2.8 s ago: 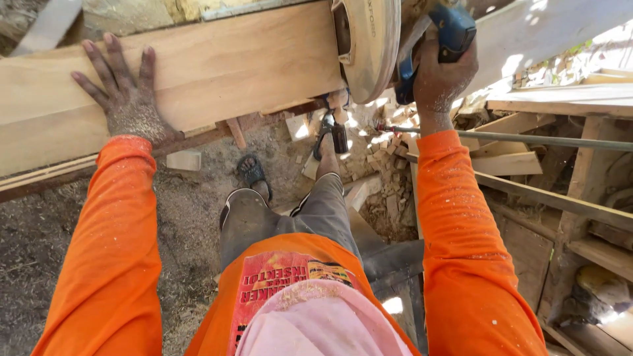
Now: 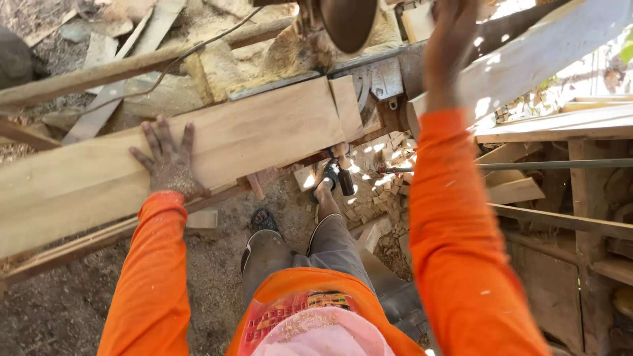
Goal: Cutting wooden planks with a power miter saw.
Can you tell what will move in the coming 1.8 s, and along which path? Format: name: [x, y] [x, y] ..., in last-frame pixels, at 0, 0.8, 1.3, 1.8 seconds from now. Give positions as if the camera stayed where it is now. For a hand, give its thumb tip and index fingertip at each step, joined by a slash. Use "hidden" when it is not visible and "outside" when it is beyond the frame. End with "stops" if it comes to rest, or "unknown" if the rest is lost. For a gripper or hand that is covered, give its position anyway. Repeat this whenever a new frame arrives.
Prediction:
long tan wooden plank: [178, 160] [180, 140] [188, 138] [175, 138]
wide pale wooden plank: [529, 59] [529, 59] [481, 73] [472, 77]
left hand: [213, 196]/[191, 123] [193, 187]/[168, 114] [190, 190]/[140, 125] [180, 200]/[123, 144]

